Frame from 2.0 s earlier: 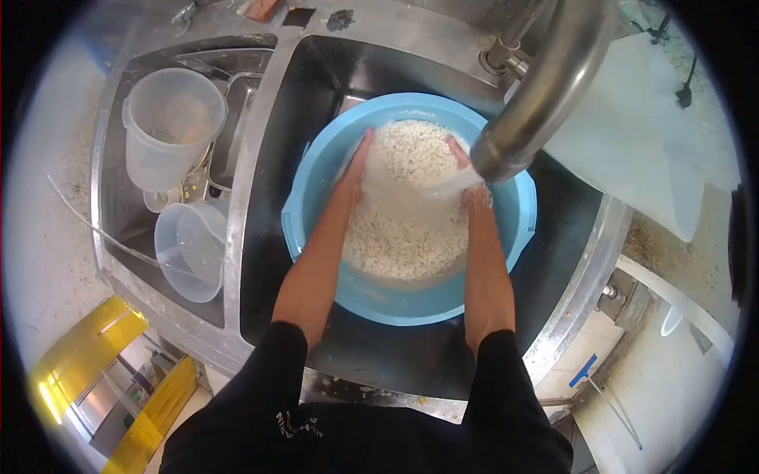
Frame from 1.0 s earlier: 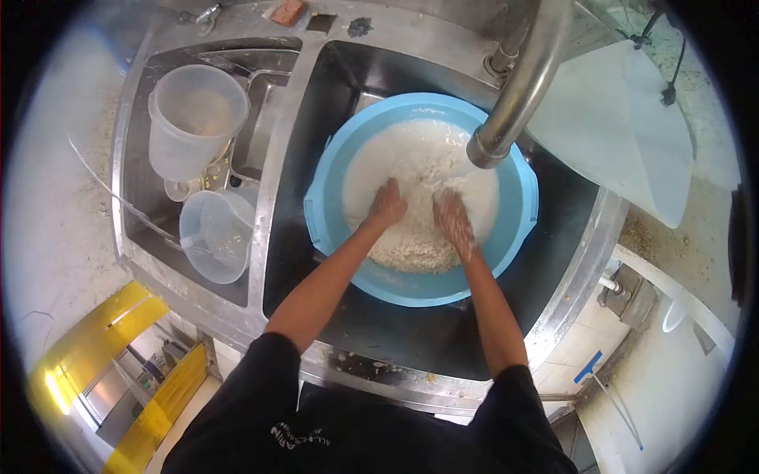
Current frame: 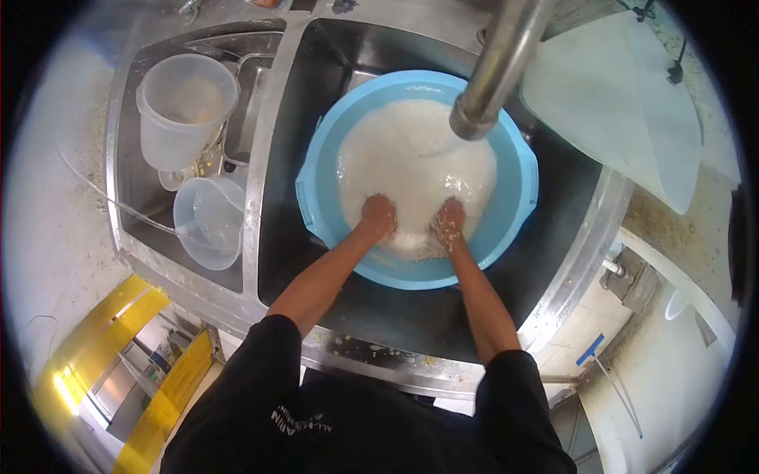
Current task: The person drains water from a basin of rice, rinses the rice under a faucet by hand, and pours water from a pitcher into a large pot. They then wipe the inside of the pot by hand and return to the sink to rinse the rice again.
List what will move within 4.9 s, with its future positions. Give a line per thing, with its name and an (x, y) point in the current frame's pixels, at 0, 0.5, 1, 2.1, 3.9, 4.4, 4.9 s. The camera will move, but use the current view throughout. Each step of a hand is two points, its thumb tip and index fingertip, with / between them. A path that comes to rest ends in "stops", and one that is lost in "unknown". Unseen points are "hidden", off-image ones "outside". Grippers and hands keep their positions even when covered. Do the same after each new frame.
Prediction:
white rice: (415, 190) (416, 189) (410, 191) (411, 181) stops
left hand: (390, 226)/(386, 210) (388, 195)/(369, 185) (363, 175)/(389, 182) (376, 117)/(367, 127) (404, 180)/(402, 169) (441, 148)/(440, 128) (473, 172)/(460, 149)
right hand: (432, 222)/(438, 207) (432, 220)/(456, 199) (442, 186)/(440, 178) (459, 129)/(460, 123) (425, 176)/(428, 164) (420, 196)/(433, 182) (418, 186)/(435, 173)

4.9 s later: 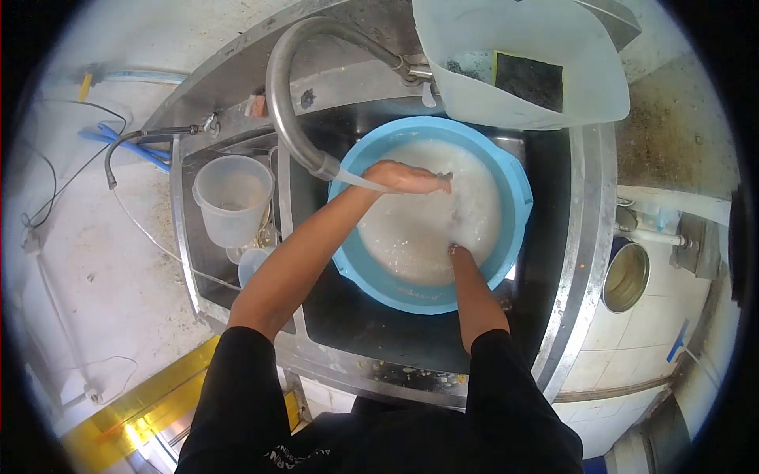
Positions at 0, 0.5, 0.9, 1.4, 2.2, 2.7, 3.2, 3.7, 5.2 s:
left hand: (446, 193)/(441, 178) (451, 187)/(445, 181) (413, 169)/(430, 147) (432, 208)/(429, 200) (439, 192)/(434, 187) (361, 172)/(358, 159) (345, 159)/(339, 147) (348, 159)/(341, 144) (350, 179)/(341, 180)
right hand: (439, 222)/(454, 206) (438, 227)/(456, 203) (448, 235)/(465, 211) (448, 234)/(467, 214) (446, 236)/(466, 217) (402, 190)/(406, 170) (385, 137)/(415, 152) (412, 148)/(426, 160) (493, 170)/(509, 152)

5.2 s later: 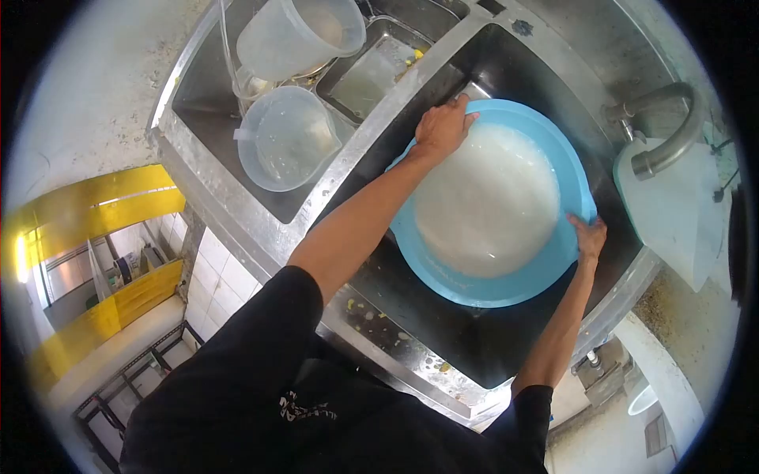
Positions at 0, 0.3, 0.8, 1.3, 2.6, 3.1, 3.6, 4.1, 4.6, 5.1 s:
blue plastic basin: (491, 203) (496, 214) (499, 226) (496, 227) (494, 223) (485, 219) (485, 219) (485, 221) (482, 220) (479, 220)
white rice: (486, 201) (491, 211) (491, 223) (493, 226) (497, 223) (490, 220) stops
left hand: (478, 117)/(462, 107) (467, 111)/(452, 112) (464, 114)/(459, 124) (462, 116)/(460, 120) outside (494, 111)/(482, 98) (491, 120)/(481, 105) (491, 123)/(480, 101) (490, 125)/(472, 104) (493, 128)/(476, 105)
right hand: (570, 216)/(584, 213) (579, 224)/(595, 216) (584, 250)/(596, 241) (586, 259)/(600, 251) (588, 255)/(600, 249) (586, 253)/(602, 244) (581, 254)/(596, 245) stops

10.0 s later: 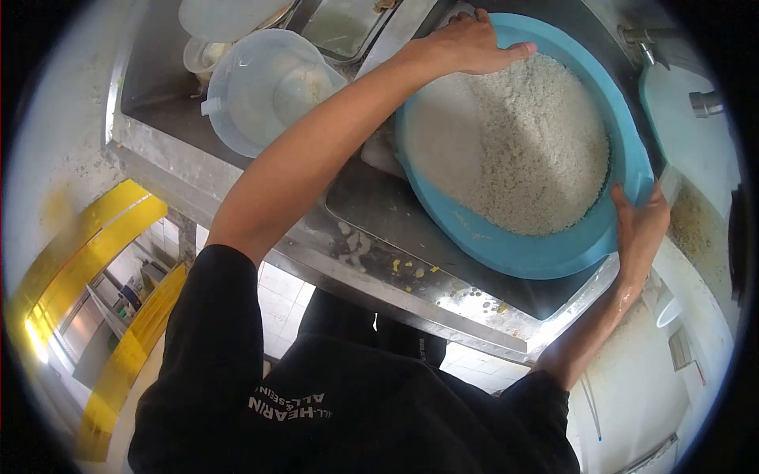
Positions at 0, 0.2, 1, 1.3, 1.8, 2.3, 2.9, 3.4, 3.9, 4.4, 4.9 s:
clear plastic pitcher with handle and spout: (270, 90) (270, 90) (270, 90) (270, 90) (270, 90) (270, 90) (267, 91) (241, 69) (74, 87) (47, 283) (115, 364)
metal faucet lever: (648, 53) (648, 53) (630, 76) (643, 72) (648, 57) (648, 57) (648, 57) (648, 57) (648, 57) hidden hidden
left hand: (531, 55)/(496, 23) (529, 55)/(493, 21) (644, 72)/(636, 82) (672, 74)/(656, 72) (535, 99)/(489, 106) (198, 100)/(202, 95) (226, 97)/(225, 107) (214, 75)/(200, 82) (68, 127)/(75, 151) (59, 365)/(74, 374) (131, 402)/(140, 402)
right hand: (620, 185)/(635, 171) (620, 182)/(635, 171) (624, 181)/(639, 168) (585, 238)/(594, 222) (529, 261)/(531, 241) (392, 186)/(394, 172) (405, 305)/(409, 294) (387, 378)/(391, 368) (288, 291)/(292, 257) (145, 258)/(145, 219) (156, 359)/(140, 353)

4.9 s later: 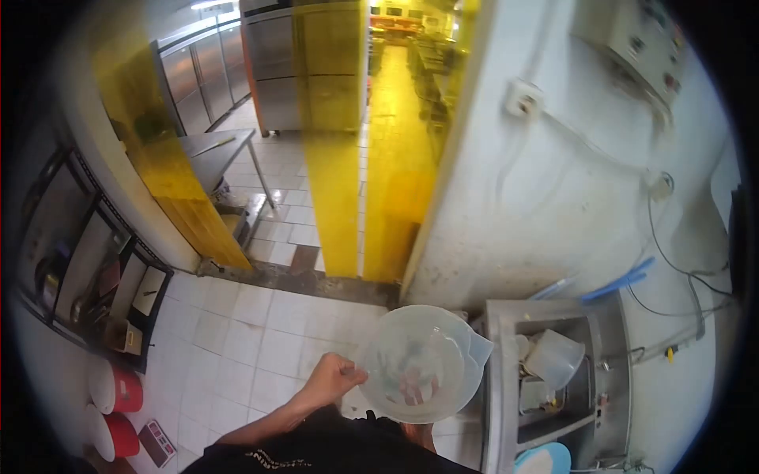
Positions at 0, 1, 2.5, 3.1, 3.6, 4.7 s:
clear plastic pitcher with handle and spout: (419, 363) (287, 129) (471, 69) (494, 65) (502, 72) (516, 89)
left hand: (365, 376)/(353, 384) (258, 131)/(251, 138) (465, 52)/(461, 57) (509, 55)/(505, 55) (518, 63)/(514, 60) (520, 89)/(521, 85)
right hand: (394, 398)/(404, 382) (308, 149)/(306, 151) (467, 84)/(467, 86) (483, 69)/(481, 70) (484, 65)/(480, 65) (480, 88)/(478, 89)

